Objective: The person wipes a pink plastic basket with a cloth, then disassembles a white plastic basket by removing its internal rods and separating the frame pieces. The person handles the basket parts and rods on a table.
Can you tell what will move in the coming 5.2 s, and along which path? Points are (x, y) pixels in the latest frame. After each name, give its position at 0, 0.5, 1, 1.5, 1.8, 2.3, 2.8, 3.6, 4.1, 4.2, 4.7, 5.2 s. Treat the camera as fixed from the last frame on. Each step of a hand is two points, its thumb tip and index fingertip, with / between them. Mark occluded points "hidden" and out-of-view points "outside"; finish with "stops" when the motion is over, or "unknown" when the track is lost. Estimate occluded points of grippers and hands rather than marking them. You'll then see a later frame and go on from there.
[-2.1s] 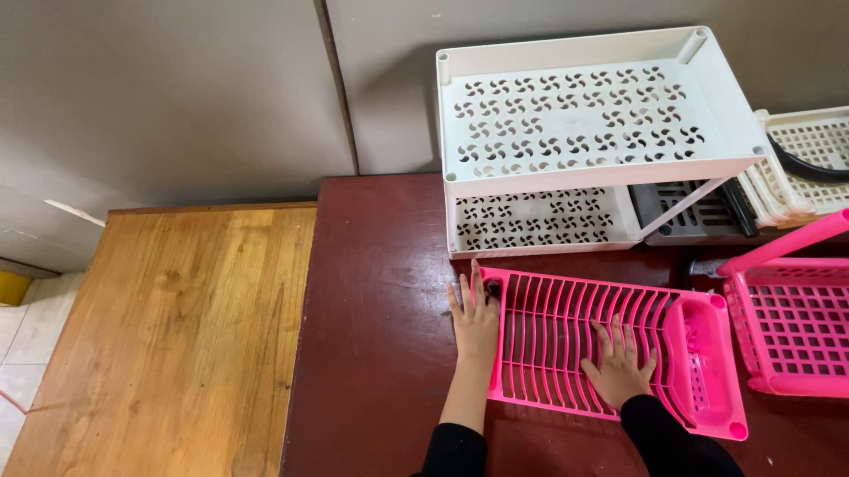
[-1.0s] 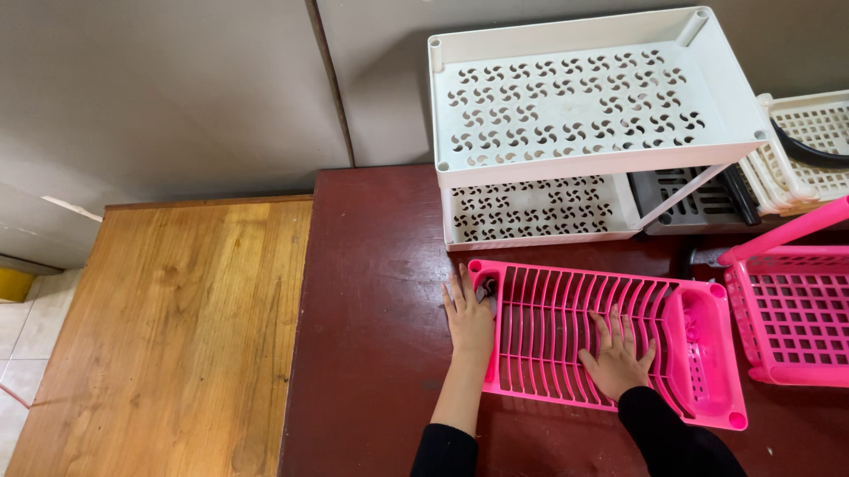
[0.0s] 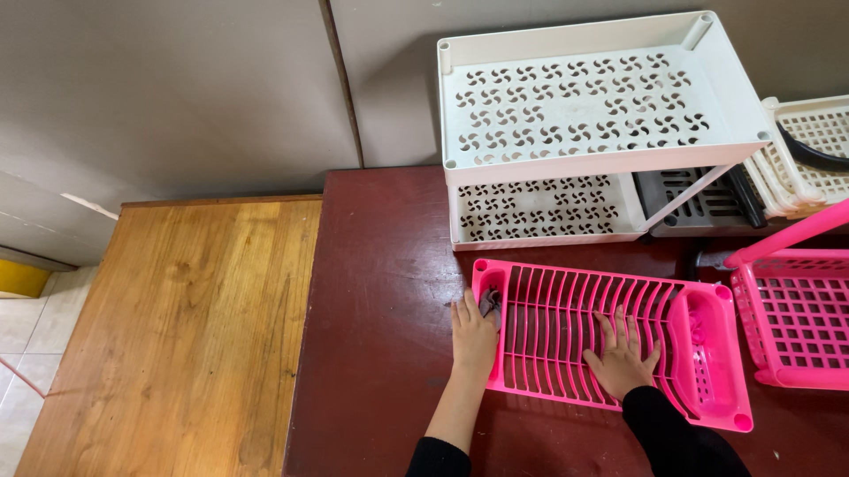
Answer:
gray cloth: (490, 305) (491, 294) (493, 284) (494, 285) (495, 285) (490, 298) (487, 321) (488, 305) (490, 294) (490, 299) (504, 318) (557, 306)
left hand: (489, 321)/(488, 318) (487, 319)/(484, 301) (492, 313)/(486, 299) (493, 311)/(485, 296) (492, 309)/(485, 297) (491, 315)/(487, 314) (496, 345)/(485, 332) (491, 326)/(491, 318) (495, 311)/(489, 304) (495, 320)/(489, 309) (507, 334)/(497, 320) (565, 317)/(551, 307)
right hand: (586, 351)/(600, 313) (586, 352)/(600, 313) (585, 352)/(601, 313) (586, 352)/(600, 313) (586, 352)/(600, 314) (586, 352)/(599, 313) (586, 351)/(599, 312) (586, 353)/(598, 314) (587, 357)/(597, 314) (589, 356)/(596, 314) (587, 356)/(596, 314) (583, 316)/(584, 290)

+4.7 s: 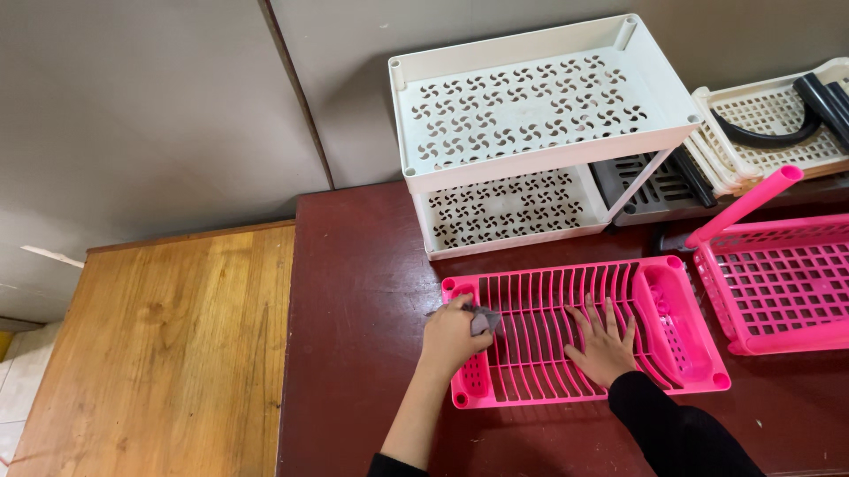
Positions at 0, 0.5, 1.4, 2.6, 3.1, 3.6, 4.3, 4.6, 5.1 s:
gray cloth: (482, 319) (530, 300) (575, 304) (567, 311) (566, 331) (542, 311) (552, 349) (546, 339) (533, 320)
left hand: (486, 334)/(476, 322) (538, 310)/(525, 303) (535, 347)/(522, 307) (536, 346)/(522, 306) (535, 346)/(522, 306) (536, 346)/(519, 311) (531, 346)/(523, 306) (532, 346)/(522, 306) (535, 348)/(516, 316)
right hand: (568, 348)/(571, 306) (557, 309)/(556, 284) (584, 327)/(575, 324) (572, 337)/(568, 333) (588, 352)/(573, 350) (562, 330)/(548, 303) (573, 356)/(562, 347) (555, 339)/(552, 328) (558, 338)/(542, 313)

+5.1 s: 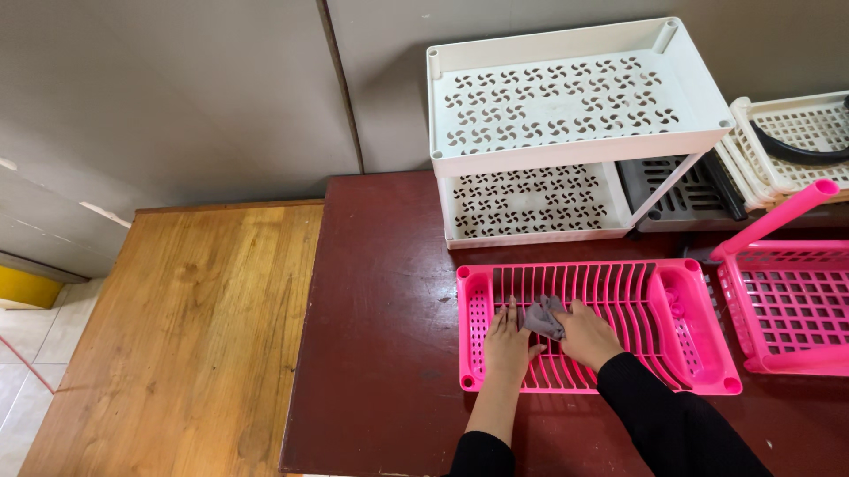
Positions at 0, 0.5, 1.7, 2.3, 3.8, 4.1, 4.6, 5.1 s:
gray cloth: (545, 318) (550, 351) (548, 348) (551, 336) (542, 351) (536, 322) (546, 314) (568, 321)
left hand: (545, 346)/(529, 313) (532, 334)/(539, 301) (523, 324)/(526, 296) (518, 322)/(521, 300) (516, 323)/(520, 300) (520, 335)/(520, 305) (528, 338)/(518, 302) (540, 351)/(524, 303)
right hand: (569, 338)/(555, 312) (554, 355)/(569, 351) (554, 350)/(549, 342) (558, 343)/(549, 328) (549, 359)/(543, 355) (552, 320)/(535, 314) (561, 332)/(544, 306) (593, 341)/(574, 310)

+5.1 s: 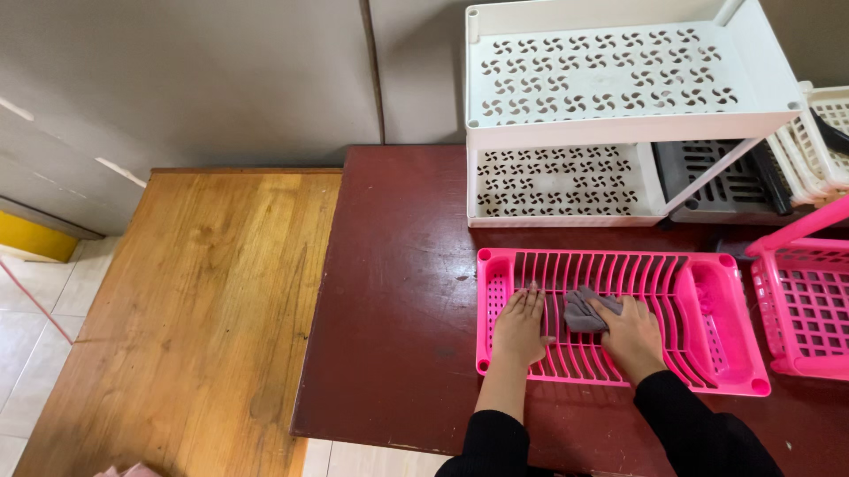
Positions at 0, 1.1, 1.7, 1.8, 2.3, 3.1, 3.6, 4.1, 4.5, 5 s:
gray cloth: (586, 310) (581, 329) (599, 306) (599, 314) (611, 305) (613, 326) (623, 342) (620, 315) (620, 345) (637, 325)
left hand: (555, 338)/(541, 289) (546, 338)/(533, 285) (548, 324)/(528, 283) (548, 323)/(528, 282) (547, 323)/(533, 283) (549, 324)/(538, 284) (554, 324)/(535, 285) (551, 326)/(532, 288) (550, 327)/(530, 290) (544, 315)/(531, 283)
right hand: (610, 332)/(593, 300) (599, 335)/(585, 323) (623, 322)/(603, 298) (619, 323)/(603, 302) (625, 307)/(612, 289) (644, 344)/(615, 313) (641, 361)/(620, 341) (640, 340)/(613, 308) (631, 366)/(613, 345) (632, 343)/(639, 316)

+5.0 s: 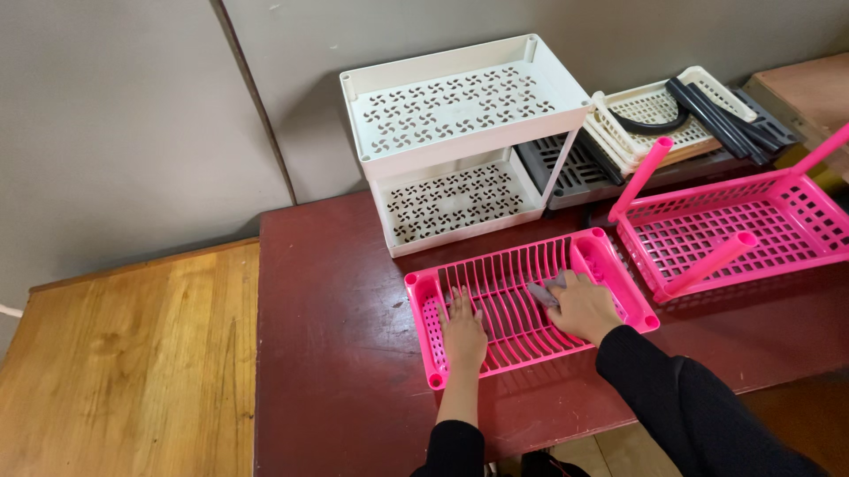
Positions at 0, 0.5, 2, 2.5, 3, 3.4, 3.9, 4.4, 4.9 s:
gray cloth: (550, 291) (540, 270) (545, 316) (551, 326) (563, 334) (562, 292) (540, 314) (543, 311) (546, 308)
left hand: (480, 311)/(462, 287) (515, 332)/(490, 295) (507, 329)/(490, 290) (510, 332)/(492, 294) (511, 330)/(493, 295) (510, 329)/(493, 294) (511, 331)/(492, 291) (510, 334)/(491, 295) (491, 333)/(476, 297)
right hand: (552, 307)/(550, 284) (540, 290)/(535, 270) (538, 348)/(535, 319) (539, 376)/(550, 333) (545, 378)/(560, 356) (567, 319)/(566, 300) (540, 345)/(531, 324) (543, 341)/(534, 324) (543, 337)/(535, 322)

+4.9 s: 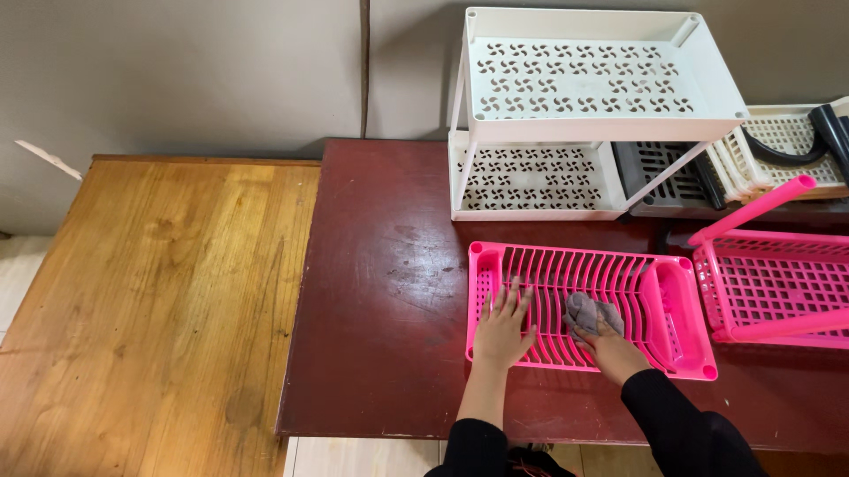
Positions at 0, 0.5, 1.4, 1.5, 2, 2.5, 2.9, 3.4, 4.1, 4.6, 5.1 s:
gray cloth: (592, 315) (593, 318) (590, 314) (591, 315) (587, 318) (589, 316) (581, 312) (590, 310) (579, 283) (574, 299) (579, 321)
left hand: (533, 327)/(527, 287) (505, 322)/(502, 280) (503, 322)/(499, 278) (505, 319)/(500, 276) (505, 323)/(499, 281) (512, 319)/(501, 278) (511, 322)/(500, 281) (508, 313)/(505, 282) (528, 295)/(517, 258) (537, 289)/(518, 258) (537, 291)/(520, 258)
right hand: (580, 343)/(574, 325) (583, 344)/(579, 328) (581, 341)/(577, 326) (581, 342)/(577, 327) (577, 346)/(573, 327) (579, 341)/(578, 321) (571, 335)/(575, 303) (574, 315)/(572, 307) (565, 304)/(553, 281) (575, 318)/(563, 298) (575, 335)/(569, 319)

